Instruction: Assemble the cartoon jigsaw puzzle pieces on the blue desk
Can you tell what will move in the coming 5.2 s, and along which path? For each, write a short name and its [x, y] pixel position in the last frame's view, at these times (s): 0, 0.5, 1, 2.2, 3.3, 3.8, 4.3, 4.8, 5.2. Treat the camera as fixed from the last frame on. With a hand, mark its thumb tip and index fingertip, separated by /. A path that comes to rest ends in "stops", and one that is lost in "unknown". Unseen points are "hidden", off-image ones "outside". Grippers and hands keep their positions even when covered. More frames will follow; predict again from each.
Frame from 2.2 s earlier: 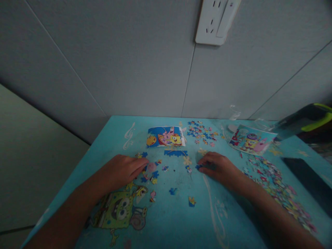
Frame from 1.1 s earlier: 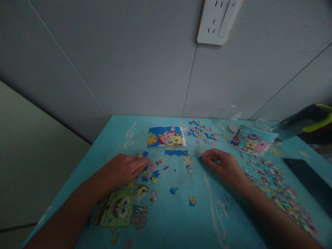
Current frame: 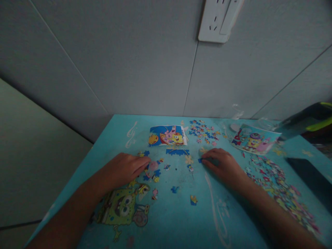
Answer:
blue puzzle piece: [200, 160] [201, 160] [202, 158] [199, 155] [199, 152] stops
left hand: [145, 165]/[150, 164] [145, 166]/[151, 164] [145, 166]/[150, 163] [145, 165]/[149, 163] [145, 166]/[150, 164] [146, 164]/[144, 164] [142, 163]/[134, 171] stops
right hand: [205, 161]/[201, 160] [204, 162]/[203, 161] [206, 159]/[201, 155] [204, 156]/[197, 153] [211, 151]/[205, 149] [208, 154]/[203, 152] [207, 156]/[202, 153] [205, 157]/[200, 155] [205, 160]/[199, 157]

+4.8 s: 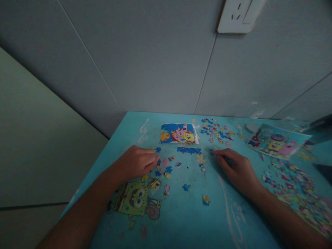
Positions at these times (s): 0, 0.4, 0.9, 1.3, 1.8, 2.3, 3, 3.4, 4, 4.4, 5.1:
left hand: [158, 159]/[148, 166] [158, 160]/[148, 167] [158, 161]/[148, 167] [158, 161]/[148, 166] [153, 151]/[143, 158] [150, 146]/[142, 154] [149, 145]/[141, 153] [149, 145]/[141, 153] [153, 147]/[150, 147] [155, 151]/[159, 148] [181, 153]/[184, 149]
right hand: [218, 157]/[213, 154] [218, 160]/[211, 156] [206, 170]/[200, 163] [206, 171]/[200, 162] [206, 170]/[200, 162] [207, 170]/[200, 163] [207, 170]/[200, 163] [207, 170]/[201, 162] [206, 170]/[201, 162] [205, 175]/[201, 171] [216, 158]/[210, 153]

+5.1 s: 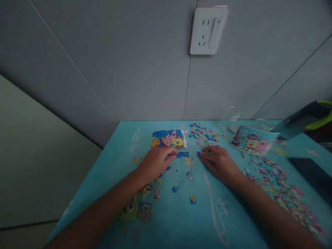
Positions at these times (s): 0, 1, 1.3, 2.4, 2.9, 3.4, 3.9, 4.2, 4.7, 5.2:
blue and white puzzle piece: [190, 176] [190, 176] [190, 176] [190, 176] [190, 176] [190, 176] [190, 175] [191, 174] [199, 155] [194, 155]
left hand: [172, 156]/[174, 153] [196, 155]/[195, 155] [195, 158]/[194, 156] [196, 158]/[194, 156] [197, 158]/[195, 156] [184, 151]/[184, 148] [183, 162]/[187, 155] [184, 164]/[188, 157] stops
right hand: [205, 159]/[199, 155] [205, 159]/[201, 158] [205, 159]/[201, 158] [205, 157]/[201, 154] [205, 158]/[201, 157] [205, 156]/[202, 154] [193, 178]/[189, 171] [194, 176]/[191, 172] [203, 152]/[202, 155] [196, 151]/[195, 153]

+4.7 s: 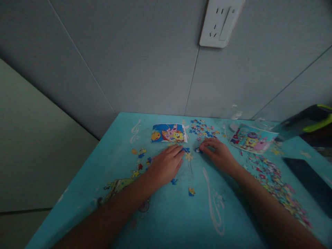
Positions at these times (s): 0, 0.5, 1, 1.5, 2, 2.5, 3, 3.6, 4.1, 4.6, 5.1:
left hand: [182, 160]/[186, 153] [182, 160]/[186, 152] [183, 160]/[186, 153] [183, 160]/[186, 153] [182, 160]/[186, 153] [182, 160]/[185, 152] [183, 159]/[186, 152] [140, 140]/[145, 136] [135, 137]/[139, 133] [145, 146]/[148, 142] [143, 147]/[147, 143]
right hand: [202, 148]/[200, 150] [195, 147]/[194, 149] [197, 152]/[195, 148] [199, 153]/[196, 149] [200, 153]/[197, 149] [201, 153]/[199, 149] [201, 153]/[199, 149] [196, 154]/[194, 148] stops

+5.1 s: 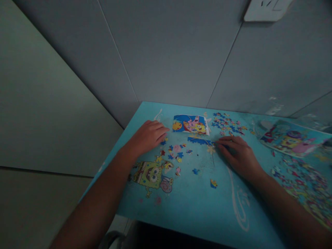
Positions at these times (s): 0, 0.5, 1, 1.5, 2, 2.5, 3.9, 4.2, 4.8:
pink puzzle piece: [178, 171] [178, 171] [178, 171] [178, 171] [178, 171] [179, 169] [185, 170] hidden hidden
left hand: [166, 135]/[168, 132] [158, 128]/[159, 125] [158, 129]/[160, 126] [160, 130]/[162, 127] [161, 130]/[163, 128] [162, 130]/[163, 128] [162, 131]/[164, 130] stops
right hand: [220, 147]/[216, 144] [219, 150]/[214, 147] [203, 165]/[197, 160] [179, 175]/[178, 168] [186, 171]/[181, 167] [182, 172]/[177, 168] [187, 172]/[183, 172] [188, 174]/[186, 176] [185, 175]/[181, 174]

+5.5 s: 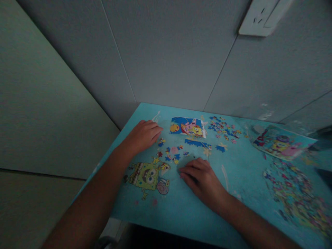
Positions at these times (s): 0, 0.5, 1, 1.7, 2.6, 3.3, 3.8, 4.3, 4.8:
blue puzzle piece: [177, 156] [177, 156] [179, 156] [182, 159] [219, 158] stops
left hand: [160, 134]/[162, 133] [160, 133]/[162, 133] [161, 134]/[163, 133] [161, 135]/[164, 134] [167, 150]/[175, 145] [166, 151]/[176, 146] [167, 151]/[179, 145] [168, 152]/[176, 146] [168, 152]/[176, 147]
right hand: [183, 176]/[178, 173] [180, 160]/[176, 151] [181, 160]/[178, 154] [185, 160]/[182, 160] [234, 158]/[227, 154] [229, 161]/[223, 157] [225, 163]/[220, 158] [225, 163]/[221, 160] [226, 158]/[221, 152]

